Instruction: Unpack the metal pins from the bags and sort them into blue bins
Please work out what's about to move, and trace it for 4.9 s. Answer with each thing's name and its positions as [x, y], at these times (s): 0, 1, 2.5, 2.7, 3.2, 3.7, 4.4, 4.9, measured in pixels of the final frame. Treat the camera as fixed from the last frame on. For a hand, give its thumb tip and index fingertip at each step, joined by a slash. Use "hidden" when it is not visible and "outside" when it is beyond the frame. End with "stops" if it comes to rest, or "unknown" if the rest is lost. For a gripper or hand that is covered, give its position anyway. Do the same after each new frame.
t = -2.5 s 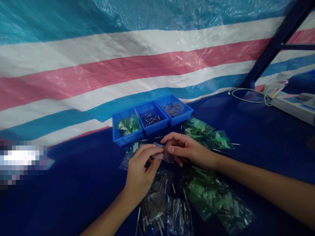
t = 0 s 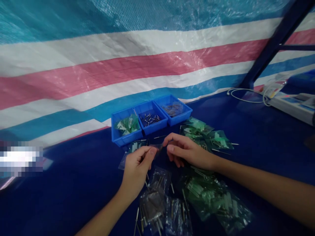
small clear bag of metal pins: [157, 149] [163, 150] [162, 152] [162, 146] [163, 150] [161, 150] [165, 152] [162, 148]
left hand: [154, 148]/[159, 152] [163, 154]/[165, 150] [157, 149]/[162, 150] [156, 150]/[158, 146] [159, 152]/[163, 147] [151, 146]/[157, 152] [160, 152]/[162, 149] [157, 150]/[159, 153]
right hand: [165, 146]/[164, 147] [165, 144]/[170, 154] [165, 154]/[161, 150] [165, 147]/[167, 152] [165, 145]/[164, 150] [165, 148]/[169, 156] [164, 149]/[165, 153] [165, 151]/[165, 153]

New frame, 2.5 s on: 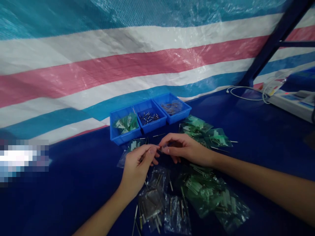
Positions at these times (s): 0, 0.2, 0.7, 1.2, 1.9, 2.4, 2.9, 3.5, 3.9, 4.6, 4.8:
small clear bag of metal pins: [160, 150] [160, 144] [161, 148] [159, 148] [163, 151] [160, 146] [159, 145] [160, 147] [164, 151] [157, 145] [159, 143]
left hand: [155, 147]/[161, 149] [154, 148]/[156, 145] [157, 150]/[161, 145] [149, 144]/[155, 150] [158, 151]/[160, 147] [155, 148]/[157, 151] [155, 154]/[163, 145] [155, 152]/[157, 148] [157, 155]/[163, 148] [149, 152]/[154, 140] [151, 153]/[163, 144]
right hand: [163, 152]/[160, 148] [163, 145]/[166, 151] [163, 143]/[162, 148] [163, 146]/[168, 154] [162, 147]/[164, 151] [163, 149]/[163, 151] [164, 147]/[160, 142] [163, 145]/[164, 150] [164, 144]/[166, 151] [160, 147]/[164, 153] [161, 146]/[166, 151]

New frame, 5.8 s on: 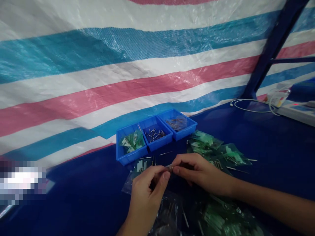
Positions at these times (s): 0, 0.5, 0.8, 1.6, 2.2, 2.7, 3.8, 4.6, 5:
small clear bag of metal pins: [168, 170] [172, 174] [171, 168] [175, 127] stops
left hand: [167, 172]/[169, 175] [167, 178]/[175, 168] [162, 170]/[168, 168] [160, 171]/[164, 168] [163, 173]/[167, 173] [170, 173]/[172, 175] [168, 171]/[170, 178] [168, 174]/[173, 173] [169, 177]/[173, 176]
right hand: [170, 170]/[172, 176] [171, 165]/[173, 170] [174, 182]/[165, 168] [182, 163]/[175, 165] [183, 200]/[186, 206] [177, 170]/[174, 174] [175, 166]/[179, 173] [174, 176]/[173, 181] [174, 176]/[175, 181]

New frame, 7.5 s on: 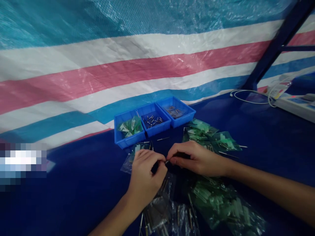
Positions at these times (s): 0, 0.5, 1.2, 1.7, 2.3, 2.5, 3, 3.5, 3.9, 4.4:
left hand: [161, 159]/[166, 166] [164, 159]/[167, 164] [162, 162]/[165, 169] [161, 162]/[163, 168] [163, 158]/[166, 162] [167, 159]/[170, 162] [169, 158]/[169, 167] [165, 158]/[168, 161] [160, 160]/[165, 169] [161, 158]/[164, 166]
right hand: [170, 159]/[168, 163] [173, 158]/[169, 162] [171, 162]/[167, 161] [170, 161]/[168, 163] [170, 160]/[170, 163] [171, 162]/[172, 166] [170, 171]/[168, 166] [172, 157]/[169, 159] [169, 159]/[169, 162] [171, 162]/[170, 161]

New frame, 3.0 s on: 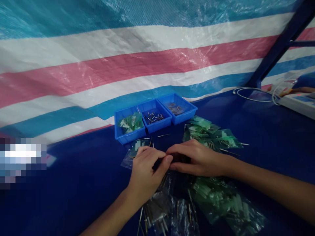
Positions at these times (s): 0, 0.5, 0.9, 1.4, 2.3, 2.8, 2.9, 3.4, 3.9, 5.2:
left hand: [169, 155]/[169, 164] [165, 155]/[168, 158] [160, 157]/[165, 166] [161, 155]/[164, 162] [163, 156]/[166, 153] [164, 157]/[167, 156] [164, 157]/[168, 157] [164, 156]/[166, 158] [163, 158]/[168, 161] [163, 157]/[169, 161]
right hand: [170, 168]/[168, 163] [172, 154]/[169, 156] [169, 156]/[169, 159] [171, 159]/[170, 158] [173, 153]/[173, 152] [174, 153]/[174, 152] [174, 153]/[175, 153] [173, 146]/[175, 148] [171, 152]/[173, 154] [171, 151]/[173, 153]

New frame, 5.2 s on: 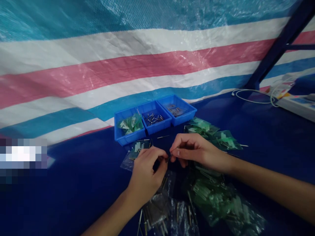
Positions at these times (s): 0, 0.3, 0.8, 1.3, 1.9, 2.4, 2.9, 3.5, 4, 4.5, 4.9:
thin metal pin: [163, 137] [163, 137] [163, 137] [163, 137] [159, 135] [160, 141] [162, 149] [166, 149] [165, 150] [165, 153] [167, 156]
left hand: [163, 158]/[169, 162] [163, 157]/[167, 162] [163, 154]/[168, 153] [156, 152]/[160, 149] [160, 154]/[161, 169] [158, 153]/[159, 160] [160, 152]/[163, 151] [161, 149]/[163, 157] [162, 150]/[163, 159] [165, 154]/[166, 158] [163, 151]/[159, 169]
right hand: [171, 152]/[173, 154] [169, 162]/[172, 163] [168, 152]/[169, 151] [168, 156]/[169, 160] [157, 134]/[158, 134] [159, 139]/[160, 142] [161, 148]/[162, 151] [166, 144]/[174, 157] [164, 147]/[168, 154] [165, 151]/[170, 160] [163, 160]/[170, 169]

